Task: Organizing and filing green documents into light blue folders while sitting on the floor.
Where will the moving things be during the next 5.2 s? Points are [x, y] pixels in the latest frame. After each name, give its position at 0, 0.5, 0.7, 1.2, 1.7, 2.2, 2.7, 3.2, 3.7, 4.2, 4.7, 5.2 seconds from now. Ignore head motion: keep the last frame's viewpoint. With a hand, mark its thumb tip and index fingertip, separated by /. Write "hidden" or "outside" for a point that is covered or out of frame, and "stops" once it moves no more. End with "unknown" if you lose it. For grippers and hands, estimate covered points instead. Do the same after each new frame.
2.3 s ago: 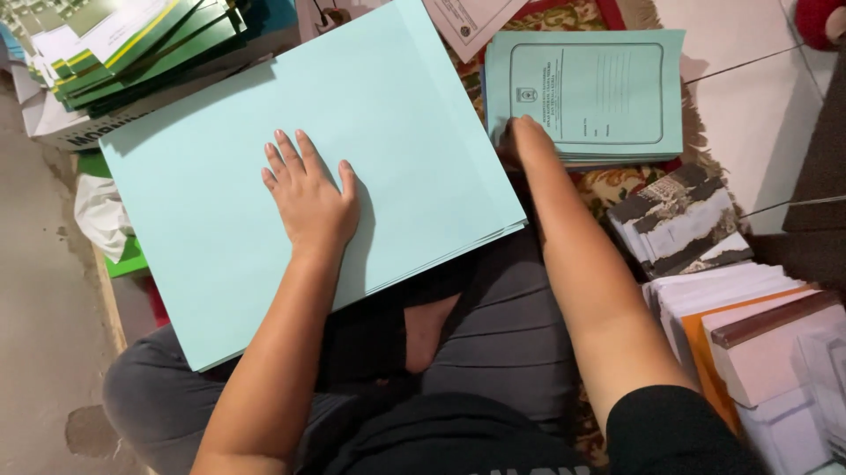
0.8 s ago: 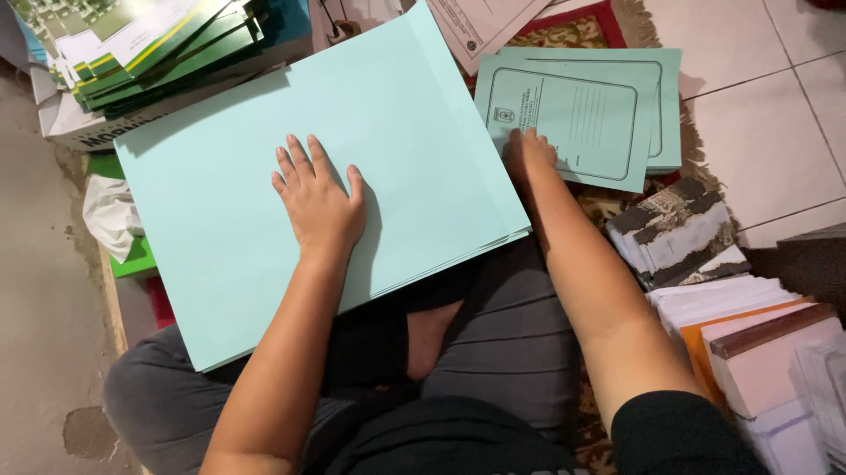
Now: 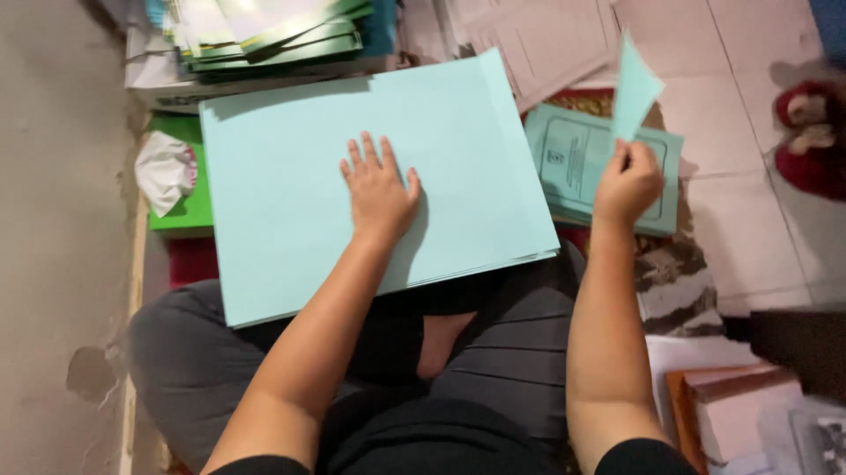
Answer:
light blue-green folder with printed cover: [634, 90] [420, 143] [397, 149] [430, 171] [385, 184] [382, 184] [382, 183] [382, 182] [390, 175] [353, 185] [399, 183] [396, 178]
left hand: [413, 175]/[384, 143] [365, 162]/[373, 185] [349, 179]/[337, 168] [357, 184]/[357, 173] [383, 210]/[371, 175] [398, 223]/[376, 174] [397, 224]/[381, 178] [398, 224]/[380, 176] [375, 207]/[382, 176] [251, 228]/[262, 167] [391, 154]/[393, 129] [391, 152]/[390, 121]
right hand: [616, 141]/[618, 156] [371, 189]/[368, 192] [450, 172]/[453, 149] [509, 198]/[532, 184] [528, 201]/[536, 172] [525, 200]/[530, 169] [525, 201]/[527, 169] [516, 190]/[518, 163] [455, 188]/[449, 161] [380, 218]/[374, 182] [401, 210]/[396, 185] [466, 190]/[490, 159]

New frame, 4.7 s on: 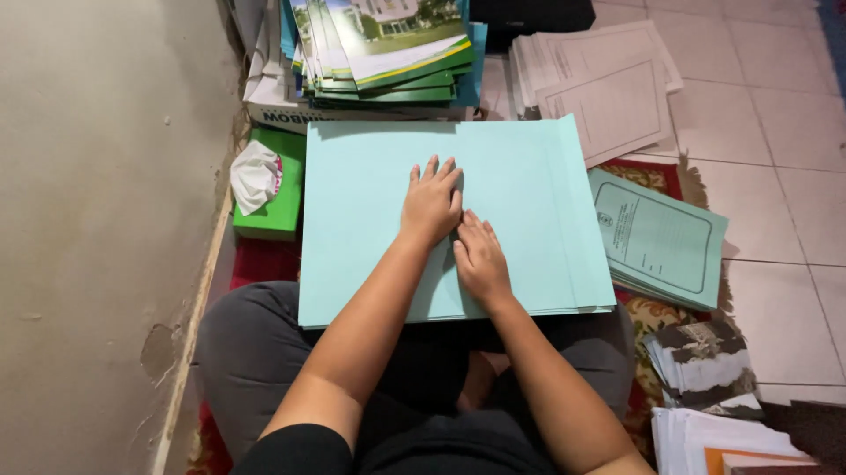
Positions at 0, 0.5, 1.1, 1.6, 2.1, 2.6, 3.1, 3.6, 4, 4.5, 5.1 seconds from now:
left hand: [455, 192]/[460, 170] [456, 190]/[459, 163] [460, 197]/[460, 170] [453, 191]/[451, 165] [454, 190]/[450, 161] [450, 195]/[444, 166] [450, 195]/[445, 166] [453, 191]/[444, 161] [451, 193]/[440, 163] stops
right hand: [456, 244]/[454, 221] [518, 236]/[545, 211] [519, 186]/[541, 159] [509, 155]/[534, 133] [537, 238]/[559, 208] [518, 177]/[542, 151] [514, 137]/[532, 119] [537, 225]/[560, 198] [534, 232]/[552, 205] [515, 148]/[534, 127] [534, 223]/[555, 196]

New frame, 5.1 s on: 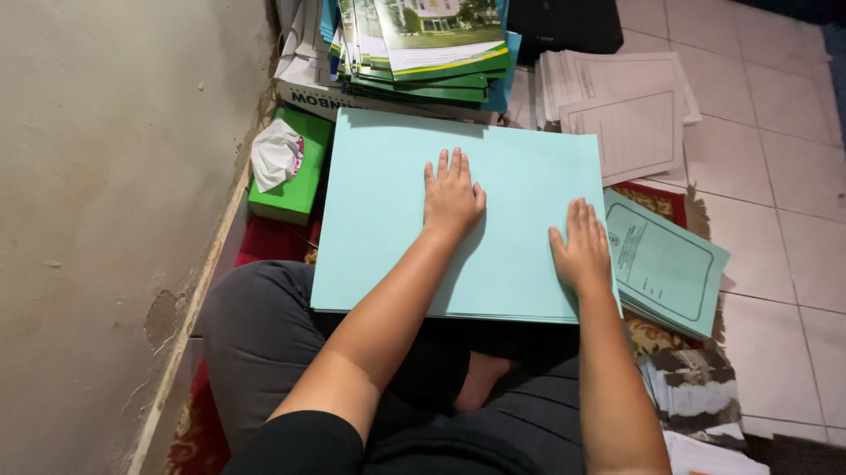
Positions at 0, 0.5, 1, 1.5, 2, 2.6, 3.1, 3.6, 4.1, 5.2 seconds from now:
left hand: [475, 189]/[463, 158] [473, 190]/[460, 159] [470, 194]/[457, 164] [476, 190]/[463, 159] [479, 275]/[467, 238] [488, 156]/[468, 141] [478, 178]/[459, 150] [478, 182]/[460, 152] [472, 186]/[460, 158] [479, 296]/[477, 257]
right hand: [551, 227]/[573, 205] [551, 214]/[572, 191] [539, 175]/[562, 154] [553, 213]/[583, 195] [553, 210]/[584, 192] [554, 219]/[585, 202] [553, 216]/[585, 199] [551, 254]/[585, 232] [534, 161]/[563, 143] [535, 217]/[568, 197]

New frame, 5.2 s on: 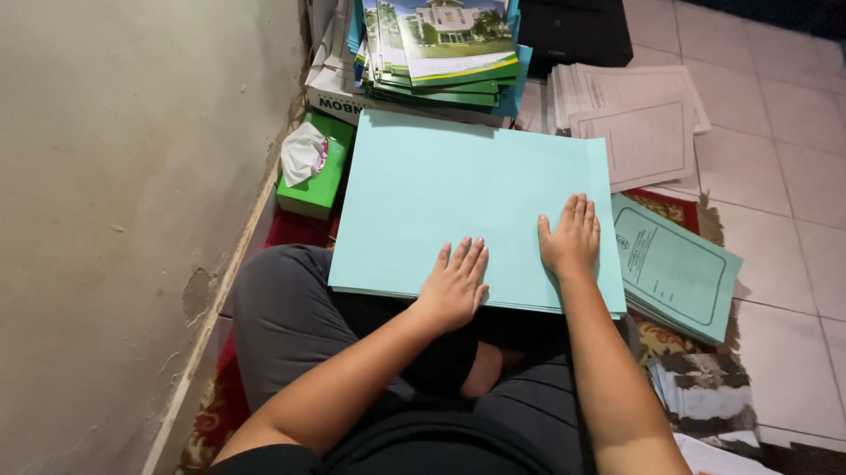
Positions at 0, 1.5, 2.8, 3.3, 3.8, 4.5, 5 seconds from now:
left hand: [486, 285]/[485, 250] [480, 233]/[480, 203] [474, 220]/[469, 191] [497, 166]/[485, 146] [501, 182]/[493, 154] [487, 209]/[484, 180] [485, 212]/[484, 185]
right hand: [541, 218]/[573, 201] [534, 227]/[561, 207] [558, 227]/[580, 205] [563, 231]/[582, 203] [563, 237]/[582, 210] [560, 206]/[571, 185] [588, 270]/[587, 267]

